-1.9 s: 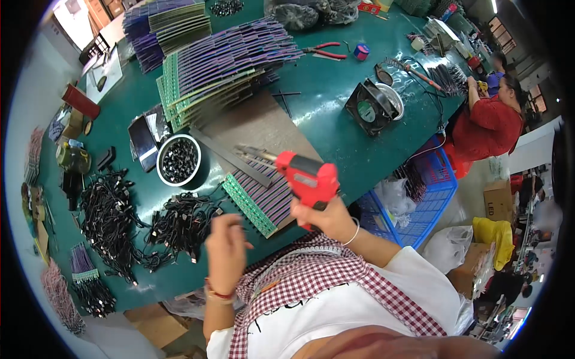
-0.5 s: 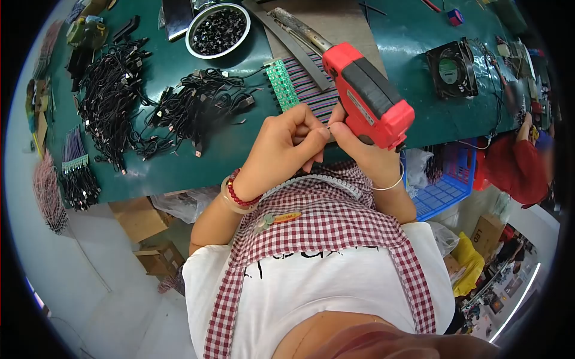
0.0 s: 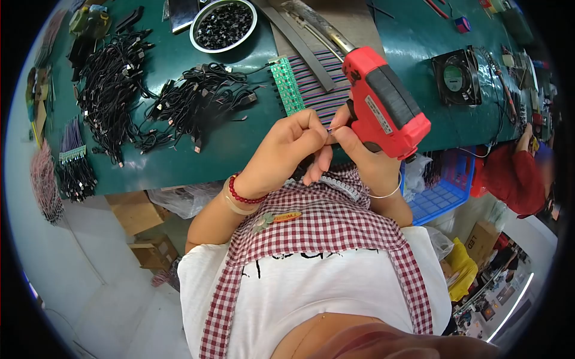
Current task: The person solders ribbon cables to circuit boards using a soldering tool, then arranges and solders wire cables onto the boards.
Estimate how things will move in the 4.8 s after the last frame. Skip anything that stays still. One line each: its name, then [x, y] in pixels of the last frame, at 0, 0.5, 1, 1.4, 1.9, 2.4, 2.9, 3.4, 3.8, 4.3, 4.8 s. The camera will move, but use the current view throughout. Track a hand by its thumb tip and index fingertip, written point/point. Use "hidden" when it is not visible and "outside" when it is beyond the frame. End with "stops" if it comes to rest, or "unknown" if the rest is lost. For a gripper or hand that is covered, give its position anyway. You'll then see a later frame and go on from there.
red soldering gun: [379, 101] [377, 97] [379, 78] [358, 87] [365, 96] [355, 103] [354, 104] [347, 109] [345, 112] [347, 110] [357, 107]
black USB cable: [322, 135] [323, 135] [303, 136] [306, 139] [311, 142] [304, 146] [303, 145] [276, 136] [253, 128] [245, 132] [244, 132]
left hand: [324, 131]/[322, 140] [326, 133]/[323, 141] [319, 133]/[315, 131] [315, 127]/[315, 125] [326, 140]/[330, 137] [315, 138]/[321, 136] [316, 139]/[316, 139] [312, 146]/[317, 145] stops
right hand: [338, 130]/[341, 116] [337, 129]/[339, 116] [342, 112]/[343, 103] [333, 121]/[337, 106] [351, 130]/[356, 117] [340, 140]/[347, 111] [334, 141]/[345, 109] [330, 144]/[337, 112] [331, 145]/[337, 121] [327, 141]/[337, 122] [328, 136]/[335, 124]

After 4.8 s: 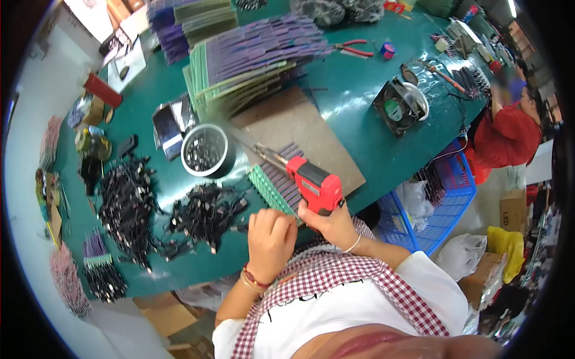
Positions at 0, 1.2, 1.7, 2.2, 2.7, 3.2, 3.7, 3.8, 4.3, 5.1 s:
red soldering gun: [314, 183] [331, 185] [331, 184] [346, 177] [426, 146] [453, 131] [467, 147] [459, 151] [340, 190] [331, 192]
left hand: [289, 223]/[290, 222] [249, 177]/[247, 175] [249, 178]/[246, 175] [249, 178]/[246, 176] [252, 177]/[249, 177] [253, 176]/[251, 176] [251, 173]/[248, 173] stops
right hand: [300, 213]/[303, 202] [320, 209]/[325, 202] [321, 209]/[323, 201] [331, 201]/[330, 185] [415, 159]/[409, 148] [443, 134]/[439, 141] [449, 147]/[448, 139] [440, 156]/[438, 143] [331, 209]/[330, 208] [321, 212]/[322, 209]

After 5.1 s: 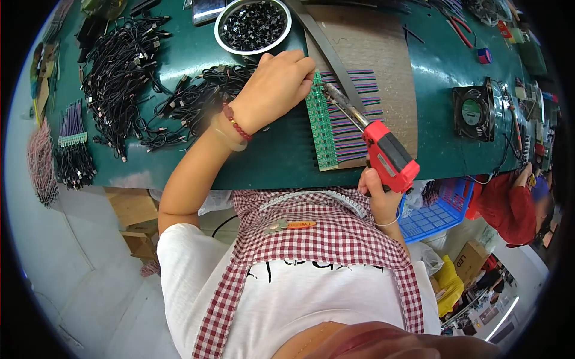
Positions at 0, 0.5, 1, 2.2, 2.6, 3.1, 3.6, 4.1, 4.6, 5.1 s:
red soldering gun: [388, 154] [391, 156] [390, 156] [470, 175] [486, 190] [485, 204] [484, 180] [491, 175] [493, 181] [491, 175]
left hand: [306, 81]/[303, 79] [307, 81]/[303, 80] [307, 81]/[303, 79] [309, 88]/[307, 85] [453, 142]/[502, 120] [401, 25]/outside [270, 130]/[280, 125] outside outside [283, 227]/[293, 233]
right hand: [367, 170]/[367, 165] [368, 171]/[366, 170] [369, 171]/[369, 165] [458, 179]/[456, 165] [477, 193]/[473, 175] [477, 207]/[474, 189] [476, 184]/[470, 166] [482, 178]/[478, 161] [484, 183]/[480, 166] [483, 179]/[477, 161]

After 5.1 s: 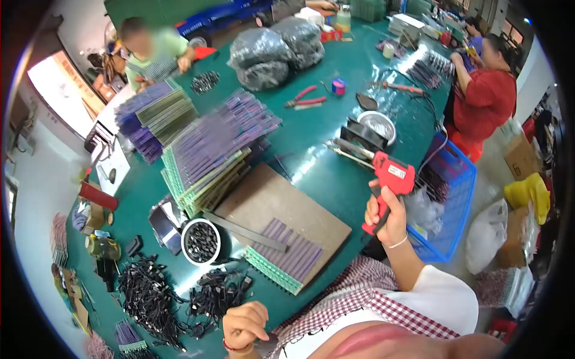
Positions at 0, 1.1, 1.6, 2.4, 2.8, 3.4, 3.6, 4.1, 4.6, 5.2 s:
red soldering gun: [393, 173] [371, 199] [294, 244] [297, 256] [294, 259] [301, 250] [304, 247] [305, 257] [318, 243] [285, 251]
black USB cable: hidden [229, 295] [247, 288] [278, 293] [281, 299] [289, 302] [288, 300] [287, 298] [262, 292] [265, 298]
left hand: [261, 334]/[267, 334] [223, 296]/[220, 291] [250, 288]/[249, 280] [251, 302]/[238, 296] [286, 291]/[282, 293] [293, 293]/[287, 295] [294, 291]/[291, 293] [293, 291]/[290, 290] [267, 283]/[266, 285] [274, 286]/[271, 286]
right hand: [388, 187]/[373, 184] [369, 211]/[349, 209] [289, 278]/[283, 252] [287, 286]/[287, 281] [288, 287]/[286, 273] [294, 285]/[291, 267] [295, 281]/[291, 264] [300, 285]/[301, 276] [303, 273]/[301, 255] [278, 280]/[277, 275]

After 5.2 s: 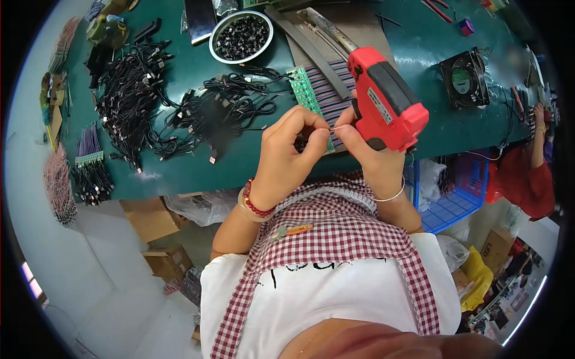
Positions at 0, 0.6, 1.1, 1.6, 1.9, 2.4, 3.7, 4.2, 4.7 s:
red soldering gun: [383, 97] [406, 115] [389, 134] [382, 138] [387, 138] [389, 141] [386, 142] [406, 141] [412, 130]
black USB cable: [303, 141] [289, 82] [294, 84] [300, 82] hidden hidden hidden hidden [255, 82]
left hand: [324, 132]/[319, 130] [291, 84]/[289, 80] [293, 84]/[292, 79] [293, 83]/[293, 79] [292, 84]/[293, 78] [292, 83]/[292, 79] [294, 82]/[291, 78] [293, 83]/[292, 79] [251, 129]/[251, 124]
right hand: [343, 126]/[344, 120] [382, 136]/[386, 115] [365, 156]/[369, 148] [359, 159]/[364, 152] [362, 159]/[365, 152] [368, 160]/[371, 150] [362, 161]/[363, 157] [380, 155]/[382, 133] [390, 146]/[386, 126]

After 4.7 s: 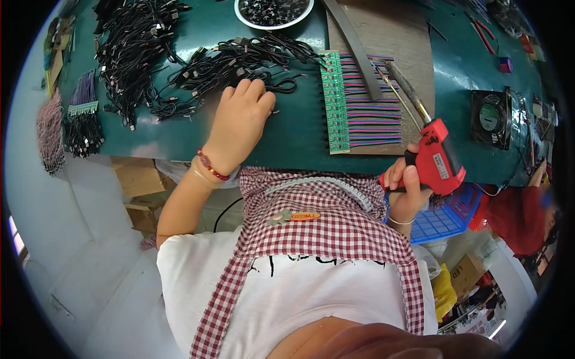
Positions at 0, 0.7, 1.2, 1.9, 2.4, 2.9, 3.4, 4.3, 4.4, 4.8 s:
red soldering gun: [437, 157] [406, 111] [399, 129] [411, 111] [400, 110] [400, 104] [420, 158] [406, 161] [406, 163] [402, 167]
black USB cable: [262, 88] [315, 184] [301, 191] [334, 137] [349, 138] [272, 127] [252, 85] [253, 85] [253, 85] [253, 77]
left hand: [266, 106]/[267, 101] [346, 127]/[345, 146] [347, 154]/[342, 170] [339, 142]/[335, 135] [340, 137]/[339, 134] [341, 135]/[343, 131] [327, 78]/[327, 73] stops
right hand: [411, 166]/[412, 143] [361, 135]/[364, 125] [355, 158]/[369, 126] [371, 138]/[381, 109] [364, 138]/[367, 128] [361, 128]/[365, 119] [393, 169]/[402, 150] [377, 172]/[381, 166] [376, 173]/[380, 166] [374, 179]/[382, 163]

